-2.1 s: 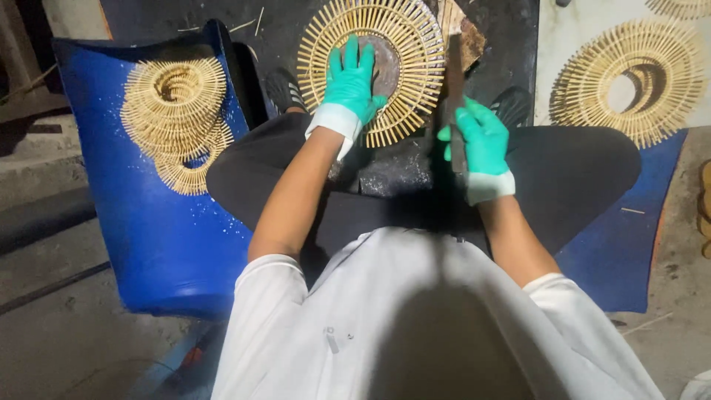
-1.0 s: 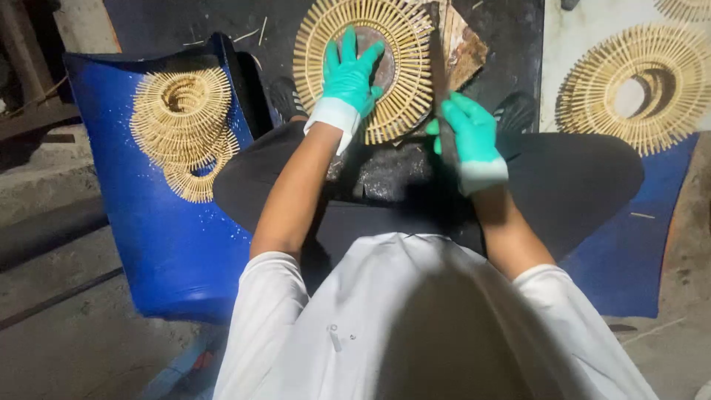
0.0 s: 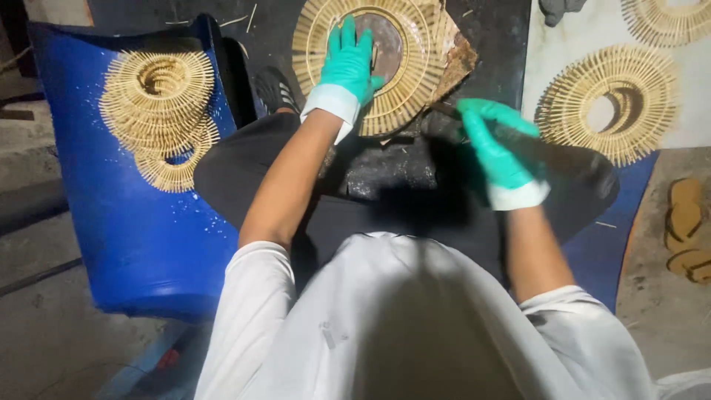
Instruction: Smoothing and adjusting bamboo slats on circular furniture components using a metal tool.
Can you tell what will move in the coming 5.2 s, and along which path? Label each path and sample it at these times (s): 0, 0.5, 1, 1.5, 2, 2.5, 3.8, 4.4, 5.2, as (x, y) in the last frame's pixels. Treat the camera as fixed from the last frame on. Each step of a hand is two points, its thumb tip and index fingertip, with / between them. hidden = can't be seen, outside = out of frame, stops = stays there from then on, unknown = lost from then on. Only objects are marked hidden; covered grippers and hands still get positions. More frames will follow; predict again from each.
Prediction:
spoked bamboo ring: (370, 57) (374, 62) (380, 62) (378, 61) (378, 63) (376, 66) (373, 71) (371, 74) (367, 76)
round brown wooden disc: (369, 50) (373, 56) (378, 59) (373, 59) (374, 59) (370, 64) (367, 70) stops
long dark metal blade: (513, 140) (510, 158) (513, 155) (472, 141) (465, 145) (462, 152) (457, 136) (456, 143) (477, 172)
left hand: (382, 82)/(368, 28) (378, 90)/(383, 36) (386, 97)/(383, 40) (391, 92)/(376, 40) (391, 91)/(381, 45) (383, 101)/(382, 47) (383, 106)/(382, 57) (382, 106)/(385, 63) (370, 108)/(376, 54)
right hand: (468, 116)/(463, 104) (446, 117)/(445, 110) (466, 122)/(461, 119) (474, 140)/(476, 116) (461, 143)/(459, 124) (462, 143)/(461, 123) (457, 132)/(453, 115) (455, 135)/(452, 117) (476, 118)/(475, 104)

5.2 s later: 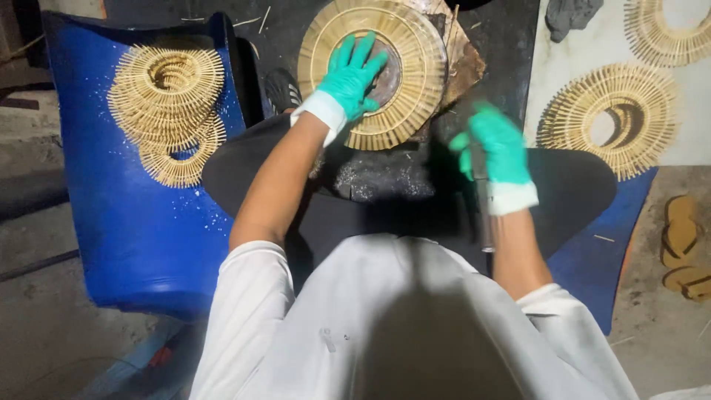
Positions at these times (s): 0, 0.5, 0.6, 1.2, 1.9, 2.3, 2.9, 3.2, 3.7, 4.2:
spoked bamboo ring: (373, 73) (372, 56) (376, 64) (384, 55) (383, 57) (384, 60) (389, 60) (391, 66) (376, 62) (374, 64)
round brown wooden disc: (369, 70) (371, 50) (372, 58) (380, 53) (380, 55) (379, 60) (383, 60) (384, 71) (378, 76) (378, 76)
long dark metal blade: (479, 172) (504, 132) (498, 143) (504, 148) (504, 148) (501, 138) (478, 109) (467, 78) (444, 13) (444, 13)
left hand: (374, 106)/(384, 52) (387, 85)/(381, 23) (386, 86)/(386, 25) (383, 86)/(407, 49) (389, 88)/(392, 35) (377, 90)/(397, 50) (330, 70)/(327, 52) (331, 59)/(332, 46) (349, 49)/(354, 37) (350, 42)/(349, 27)
right hand: (481, 118)/(480, 105) (453, 107)/(452, 94) (449, 109)/(448, 97) (451, 120)/(448, 109) (453, 116)/(450, 103) (454, 111)/(450, 101) (476, 52)/(485, 65) (460, 51)/(484, 55) (403, 39)/(426, 46) (392, 30)/(410, 41)

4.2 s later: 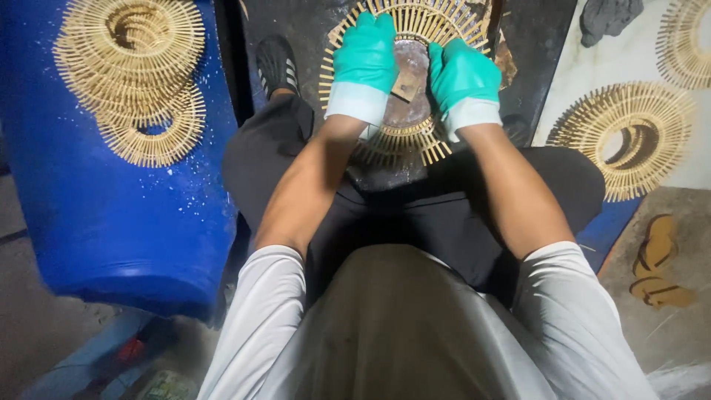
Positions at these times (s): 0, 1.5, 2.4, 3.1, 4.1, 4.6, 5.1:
spoked bamboo ring: (404, 76) (400, 84) (400, 110) (407, 121) (422, 114) (415, 98) (413, 98)
round brown wooden disc: (402, 84) (398, 78) (395, 106) (399, 118) (418, 113) (411, 100) (411, 99)
left hand: (380, 43)/(382, 26) (330, 97)/(322, 80) (405, 148)/(423, 68) (401, 127)/(402, 99) (308, 98)/(335, 85) (347, 103)/(326, 89) (416, 123)/(392, 66)
right hand: (435, 45)/(450, 59) (461, 76)/(463, 80) (458, 94)/(479, 94) (521, 88)/(533, 90) (536, 89)/(507, 89) (515, 73)/(514, 81) (468, 100)/(517, 81)

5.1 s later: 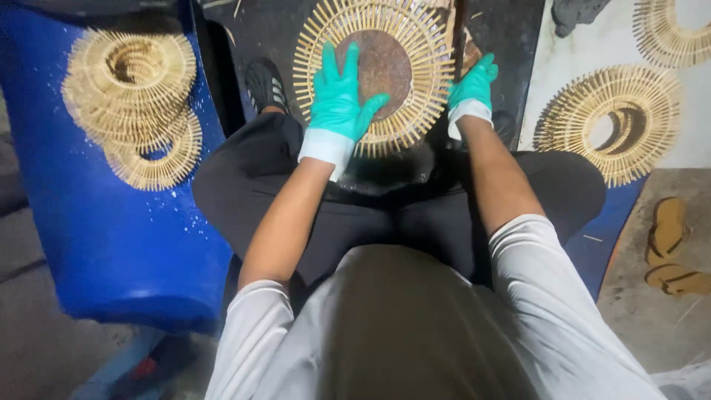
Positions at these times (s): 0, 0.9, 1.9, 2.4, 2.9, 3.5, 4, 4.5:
spoked bamboo ring: (373, 73) (384, 75) stops
round brown wooden disc: (371, 74) (383, 77) (385, 78) (385, 78) (385, 78) (382, 70) stops
long dark metal blade: (459, 50) (484, 81) (525, 58) (491, 79) (486, 62) (490, 63) (494, 68) (506, 73)
flat wooden stick: hidden hidden (500, 47) (416, 113) (437, 75) (466, 93) (468, 89) (475, 90)
left hand: (383, 101)/(351, 45) (392, 100)/(361, 43) (389, 78)/(357, 26) (361, 60)/(363, 49) (409, 68)/(402, 45) (396, 105)/(381, 34) (397, 102)/(385, 34) (391, 108)/(396, 42)
right hand: (447, 80)/(492, 54) (451, 103)/(463, 101) (492, 91)/(496, 89) (488, 135)/(500, 122) (453, 83)/(462, 78) (473, 93)/(482, 98) (478, 90)/(490, 91) (482, 92)/(496, 97)

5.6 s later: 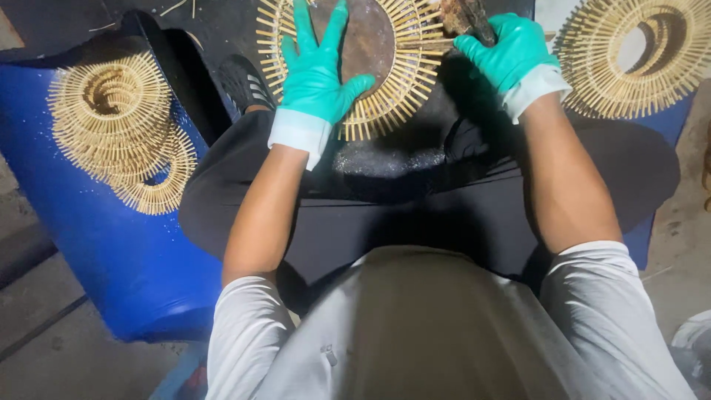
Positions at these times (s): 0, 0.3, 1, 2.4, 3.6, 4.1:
long dark metal blade: (477, 20) (477, 24) (588, 51) (525, 152) (533, 132) (539, 117)
flat wooden stick: (451, 46) (451, 49) (490, 56) (425, 119) (435, 104) (435, 92)
left hand: (371, 83)/(343, 3) (369, 86)/(344, 6) (369, 86)/(350, 15) (359, 92)/(359, 35) (362, 99)/(356, 39) (349, 95)/(361, 47)
right hand: (464, 45)/(482, 39) (461, 48)/(479, 49) (485, 58)/(483, 46) (427, 119)/(424, 103) (441, 102)/(439, 84) (443, 93)/(442, 80)

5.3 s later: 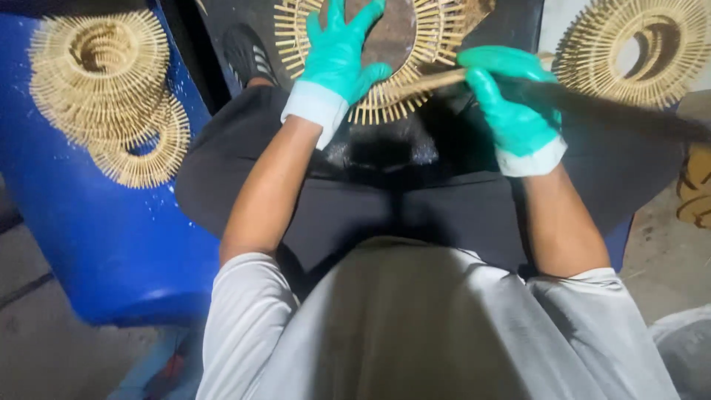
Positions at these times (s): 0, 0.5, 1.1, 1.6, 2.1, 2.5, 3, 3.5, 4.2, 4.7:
long dark metal blade: (578, 106) (593, 96) (597, 85) (529, 20) (558, 36) (584, 87) (606, 20) (525, 9) (534, 8) (531, 7)
flat wooden stick: (464, 76) (485, 64) (487, 56) (470, 58) (481, 62) (468, 59) (496, 39) (467, 50) (483, 39) (478, 44)
left hand: (385, 76)/(380, 9) (384, 77)/(377, 12) (380, 84)/(383, 12) (386, 79)/outside (378, 82)/(371, 3) (377, 78)/(375, 1) (374, 74)/(373, 9) (385, 81)/outside (390, 72)/outside (379, 87)/(388, 10)
right hand: (471, 81)/(471, 66) (489, 69)/(488, 53) (491, 64)/(496, 48) (480, 54)/(495, 59) (486, 64)/(497, 65) (473, 66)/(469, 54) (506, 45)/(510, 39) (474, 48)/(483, 44) (494, 36)/(516, 33) (489, 43)/(506, 43)

